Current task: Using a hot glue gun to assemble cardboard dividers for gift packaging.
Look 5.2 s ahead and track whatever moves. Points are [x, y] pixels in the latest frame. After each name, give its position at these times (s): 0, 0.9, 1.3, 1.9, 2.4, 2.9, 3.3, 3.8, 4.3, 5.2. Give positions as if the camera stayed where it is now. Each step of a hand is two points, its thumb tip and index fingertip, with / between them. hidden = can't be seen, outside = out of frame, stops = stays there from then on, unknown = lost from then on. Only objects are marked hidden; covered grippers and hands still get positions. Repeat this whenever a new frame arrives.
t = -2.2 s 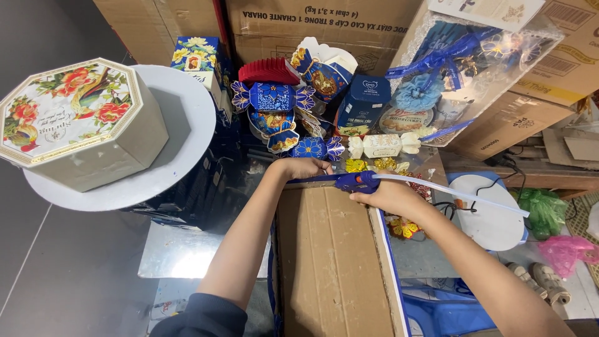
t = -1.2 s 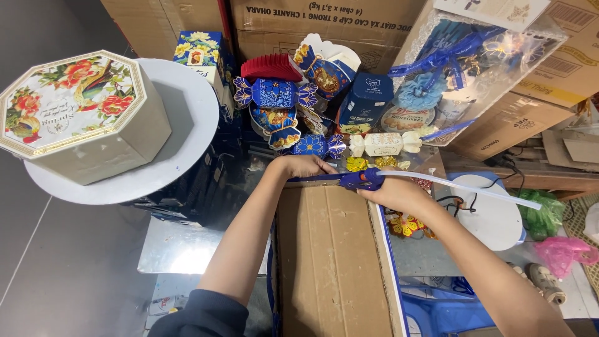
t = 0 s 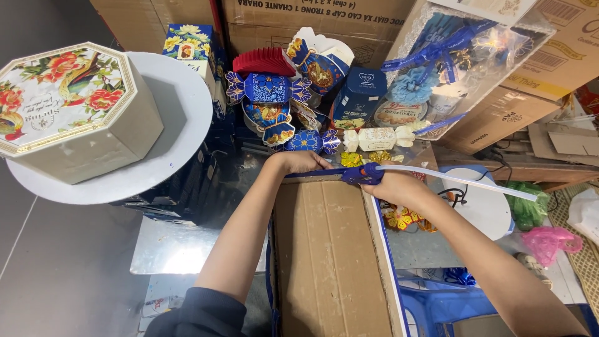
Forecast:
blue hot glue gun: [363, 175] [368, 175] [370, 174] [365, 175] [366, 173] [317, 182] [313, 181] [365, 172] [319, 180] [371, 172]
right hand: [352, 195]/[372, 186] [359, 191]/[376, 184] [367, 191]/[382, 184] [358, 190]/[376, 182] [359, 187]/[375, 178] [311, 196]/[319, 194] [317, 187]/[322, 193] [367, 183]/[376, 180] [317, 195]/[327, 186] [369, 187]/[384, 178]

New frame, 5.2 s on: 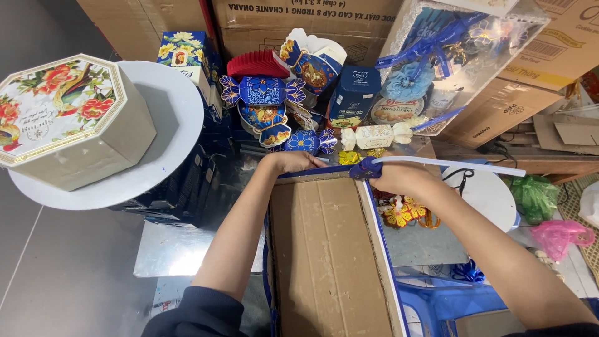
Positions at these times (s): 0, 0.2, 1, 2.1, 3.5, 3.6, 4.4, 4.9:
blue hot glue gun: [366, 169] [363, 171] [422, 238] [384, 280] [312, 171] [307, 175] [305, 172] [309, 171]
blue-edged cardboard tray: [329, 255] [330, 255] [329, 254] [315, 232] [314, 227] stops
left hand: [318, 173]/[331, 169] [319, 173]/[332, 168] [300, 126]/[308, 117] [286, 183]/[293, 179] [285, 222]/[272, 187] stops
right hand: [364, 184]/[379, 175] [367, 189]/[376, 183] [400, 237]/[398, 240] [366, 283]/[378, 281] [303, 187]/[317, 193] [300, 193]/[319, 197] [301, 188]/[311, 184] [308, 187]/[318, 183]

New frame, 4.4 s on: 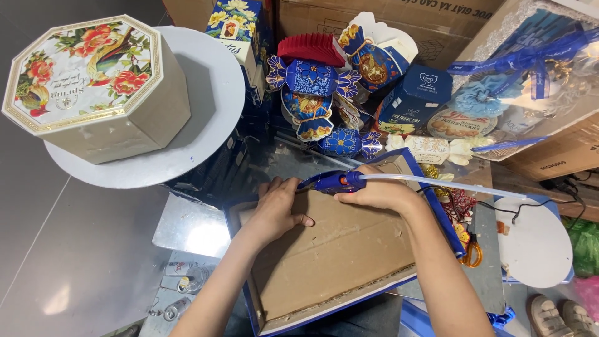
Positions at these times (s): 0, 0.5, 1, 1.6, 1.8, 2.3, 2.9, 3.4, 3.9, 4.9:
blue hot glue gun: [340, 183] [345, 182] [362, 177] [377, 184] [365, 182] [357, 182] [363, 179] [369, 178] stops
left hand: [309, 226]/[301, 187] [309, 226]/[300, 187] [308, 224]/[298, 183] [320, 209]/[315, 174] stops
right hand: [332, 201]/[344, 196] [340, 200]/[352, 196] [353, 198]/[367, 204] [361, 202]/[375, 216] [354, 200]/[368, 208] [348, 202]/[362, 204] [362, 199]/[368, 192] [372, 197]/[378, 193] stops

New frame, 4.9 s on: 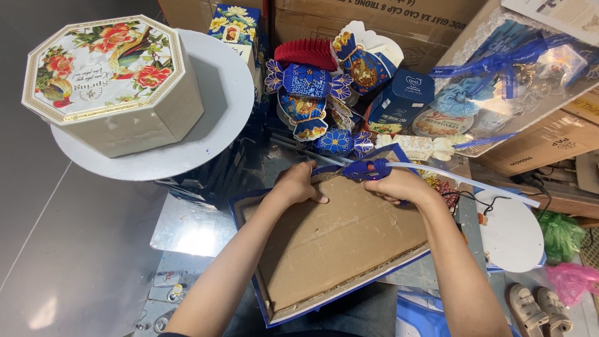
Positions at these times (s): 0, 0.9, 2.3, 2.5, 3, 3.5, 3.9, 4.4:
blue hot glue gun: [367, 170] [371, 168] [381, 164] [380, 165] [386, 163] [471, 174] [473, 214] [509, 219]
right hand: [367, 188]/[375, 185] [370, 186]/[377, 186] [378, 184]/[388, 185] [378, 184]/[388, 181] [385, 181]/[394, 183] [442, 176]/[452, 189] [466, 232]/[480, 219] [493, 219]/[496, 224]

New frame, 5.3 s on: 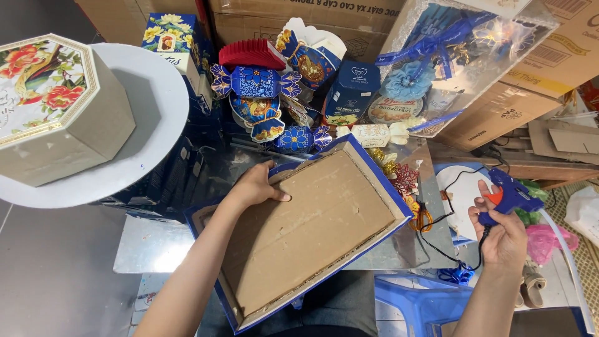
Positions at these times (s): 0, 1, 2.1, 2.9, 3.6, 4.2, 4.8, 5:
blue hot glue gun: [510, 195] [439, 216] [436, 220] stops
blue-edged cardboard tray: [298, 232] [300, 231] [303, 218] stops
left hand: [289, 200]/[274, 162] [288, 199]/[273, 161] [300, 178]/[292, 162] [298, 259]/[303, 169] [323, 241]/[294, 158] [319, 230]/[291, 160] stops
right hand: [490, 211]/[490, 189] [433, 225]/[463, 209] [279, 274]/[276, 255] [300, 279]/[299, 186] [301, 281]/[298, 189] [352, 160]/[354, 155] [373, 139]/[372, 140] [479, 108]/[457, 107]

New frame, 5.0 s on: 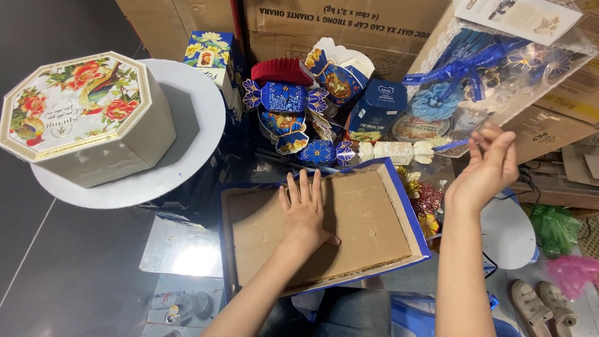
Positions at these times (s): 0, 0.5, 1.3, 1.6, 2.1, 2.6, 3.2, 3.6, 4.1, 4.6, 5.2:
left hand: [339, 245]/[315, 172] [337, 245]/[313, 177] [340, 247]/[309, 173] [301, 242]/[302, 168] [286, 225]/[283, 181] [268, 218]/[246, 179] [260, 212]/[255, 184] [299, 216]/[294, 178] [299, 212]/[291, 184] [300, 213]/[292, 184] [299, 215]/[291, 173]
right hand: [511, 135]/[488, 133] [309, 165]/[314, 163] [312, 168]/[320, 179] [313, 201]/[317, 173] [307, 200]/[316, 176] [307, 201]/[319, 175] [306, 199]/[316, 173] [307, 200]/[319, 175] [307, 199]/[320, 175] [308, 198]/[318, 174] [310, 195]/[318, 173]

